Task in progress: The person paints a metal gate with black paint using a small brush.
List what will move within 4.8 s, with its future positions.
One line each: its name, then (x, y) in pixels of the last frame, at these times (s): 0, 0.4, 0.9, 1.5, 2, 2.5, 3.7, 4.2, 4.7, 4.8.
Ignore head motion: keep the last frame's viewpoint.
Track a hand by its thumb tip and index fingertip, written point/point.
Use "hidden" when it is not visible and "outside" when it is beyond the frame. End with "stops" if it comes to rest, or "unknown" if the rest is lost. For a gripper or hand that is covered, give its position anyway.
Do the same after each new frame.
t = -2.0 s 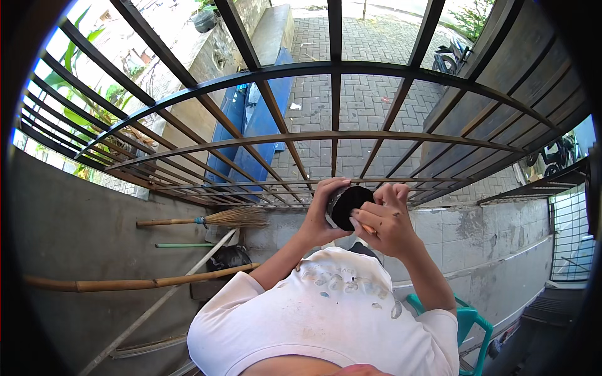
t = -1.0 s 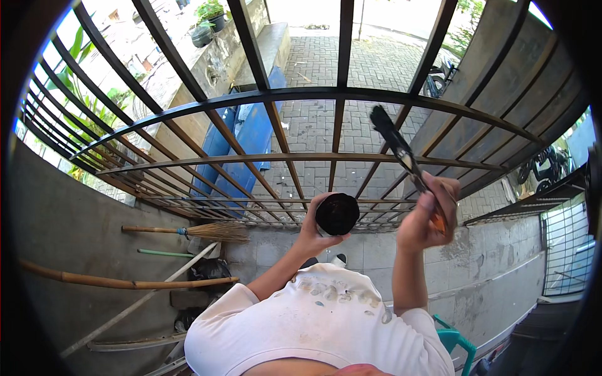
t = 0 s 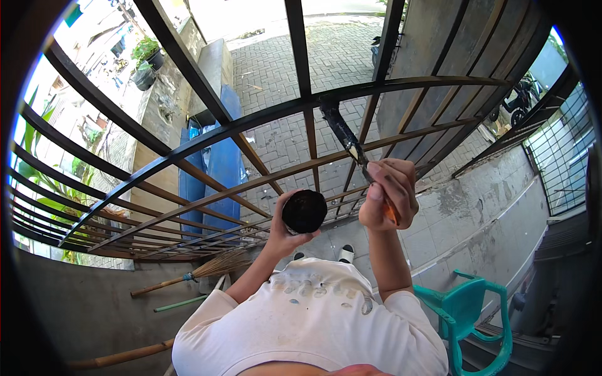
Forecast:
small can of black paint: (304, 212) (323, 209) (347, 206) (349, 201) (340, 199) (342, 200) (332, 206) (316, 205) (309, 206) (310, 207)
small paintbrush with orange handle: (358, 157) (406, 141) (445, 127) (458, 131) (407, 138) (462, 124) (463, 69) (474, 72) (456, 87) (464, 90)
left hand: (317, 236)/(299, 192) (337, 231)/(318, 190) (363, 226)/(340, 188) (367, 221)/(341, 181) (357, 219)/(332, 179) (358, 222)/(337, 181) (341, 231)/(333, 183) (324, 231)/(316, 183) (314, 233)/(310, 185) (315, 232)/(310, 185)
right hand: (382, 180)/(381, 164) (425, 164)/(427, 149) (455, 151)/(457, 139) (470, 146)/(471, 136) (425, 157)/(426, 146) (483, 136)/(481, 127) (471, 42)/(470, 52) (482, 58)/(481, 69) (484, 79)/(476, 82) (485, 81)/(476, 83)

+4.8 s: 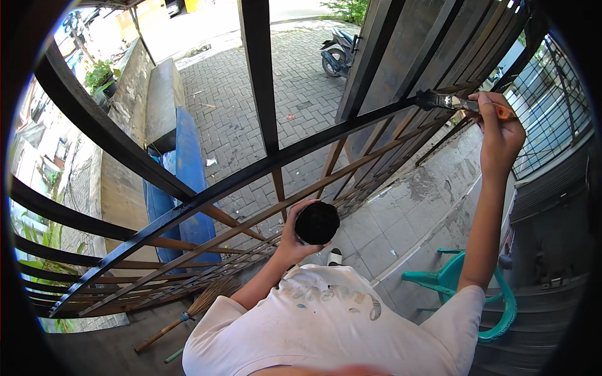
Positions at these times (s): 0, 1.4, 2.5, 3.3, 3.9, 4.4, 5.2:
small can of black paint: (316, 224) (336, 211) (347, 211) (334, 217) (314, 233) (318, 232) (400, 195)
small paintbrush with orange handle: (461, 104) (470, 116) (457, 81) (467, 88) (482, 115) (393, 240) (477, 202)
left hand: (326, 247)/(312, 202) (350, 233)/(331, 191) (358, 232)/(344, 191) (346, 240)/(330, 196) (326, 253)/(313, 213) (329, 249)/(313, 218) (411, 207)/(391, 171)
right hand: (479, 98)/(469, 98) (503, 124)/(498, 113) (471, 76)/(463, 75) (477, 77)/(470, 81) (498, 111)/(490, 113) (410, 232)/(406, 235) (496, 215)/(493, 196)

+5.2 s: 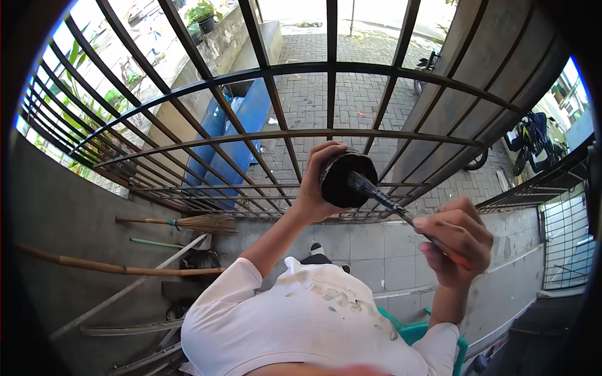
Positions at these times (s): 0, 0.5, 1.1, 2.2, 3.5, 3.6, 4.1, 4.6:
small can of black paint: (346, 180) (347, 184) (373, 182) (369, 191) (351, 196) (348, 194) (346, 196) (341, 201)
small paintbrush with orange handle: (399, 211) (368, 185) (396, 177) (402, 186) (381, 193) (380, 190) (380, 197) (374, 200)
left hand: (360, 204)/(341, 146) (361, 211)/(351, 161) (383, 206)/(376, 165) (369, 211)/(366, 180) (348, 213)/(352, 186) (347, 212)/(350, 179) (342, 216)/(350, 180) (339, 220)/(346, 184)
right hand: (428, 252)/(436, 220) (356, 205)/(357, 198) (387, 195)/(383, 187) (414, 177)/(409, 178) (394, 188)/(388, 188) (389, 189)/(385, 189) (392, 195)/(386, 196) (391, 195)/(386, 197)

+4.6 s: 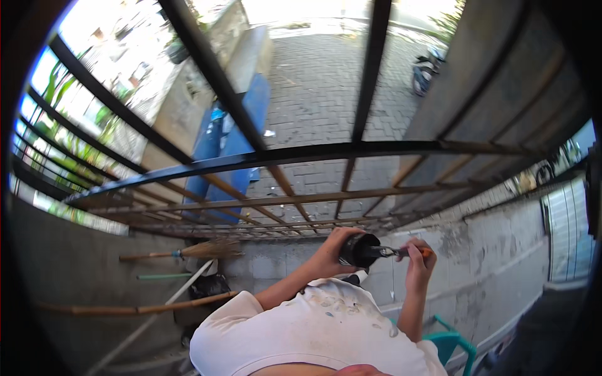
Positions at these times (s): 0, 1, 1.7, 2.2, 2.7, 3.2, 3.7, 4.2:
small can of black paint: (358, 250) (344, 239) (389, 253) (405, 259) (401, 257) (410, 248) (412, 241) (399, 233)
small paintbrush with orange handle: (393, 252) (383, 229) (420, 245) (433, 256) (432, 252) (439, 247) (442, 242) (433, 235)
left hand: (356, 268)/(364, 233) (350, 259)/(341, 224) (392, 272)/(391, 238) (408, 279)/(406, 244) (406, 276)/(401, 242) (413, 268)/(410, 233) (414, 262)/(411, 227) (402, 256)/(400, 220)
right hand: (411, 246)/(406, 249) (399, 213)/(394, 222) (439, 235)/(434, 238) (443, 249)/(440, 250) (441, 244)/(437, 244) (451, 239)/(447, 240) (455, 236)/(451, 235) (451, 230)/(449, 229)

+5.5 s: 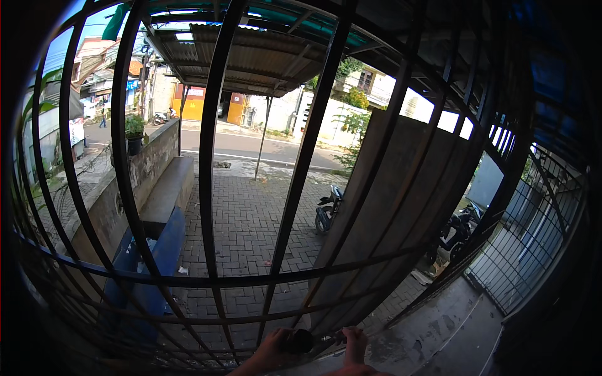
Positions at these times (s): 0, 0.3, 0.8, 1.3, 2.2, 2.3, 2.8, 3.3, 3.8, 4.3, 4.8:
small paintbrush with orange handle: (331, 338) (332, 335) (332, 336) (331, 338) (314, 337) (313, 337) (311, 339) (316, 340) (321, 341) (332, 340) (330, 341)
left hand: (302, 357)/(292, 334) (303, 355)/(295, 335) (307, 356)/(299, 336) (303, 362)/(295, 341) (290, 362)/(280, 334) (291, 362)/(280, 336) (296, 352)/(281, 327) (304, 346)/(290, 321) (307, 350)/(294, 328) (304, 363)/(293, 341) (303, 364)/(290, 339)
right hand: (346, 330)/(343, 331) (347, 326)/(344, 328) (346, 327)/(342, 329) (345, 328)/(343, 330) (328, 328)/(324, 324) (323, 329)/(321, 327) (320, 331)/(317, 333) (332, 328)/(328, 330) (331, 332)/(332, 332) (347, 333)/(344, 334) (346, 332)/(344, 334)

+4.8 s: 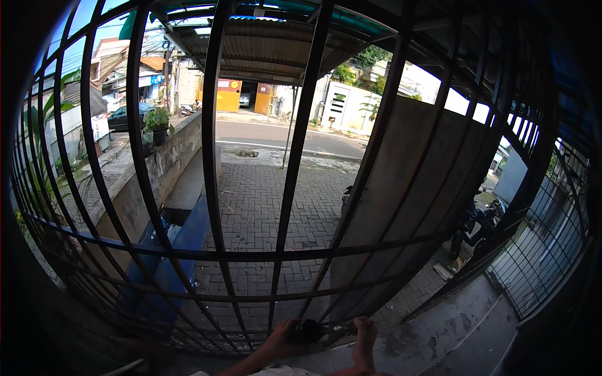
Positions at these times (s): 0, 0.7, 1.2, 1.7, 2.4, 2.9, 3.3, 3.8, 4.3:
small paintbrush with orange handle: (340, 328) (347, 326) (433, 256) (413, 250) (448, 47) (431, 51) (414, 67) (405, 62) (391, 103)
left hand: (311, 349)/(302, 324) (314, 348)/(304, 324) (315, 349)/(305, 323) (305, 349)/(299, 323) (301, 359)/(304, 332) stops
right hand: (358, 321)/(356, 323) (368, 318)/(366, 319) (451, 262)/(440, 259) (446, 258)/(432, 252) (466, 40)/(465, 38) (439, 43)/(442, 43) (420, 60)/(421, 57) (403, 68)/(407, 68) (394, 94)/(398, 93)

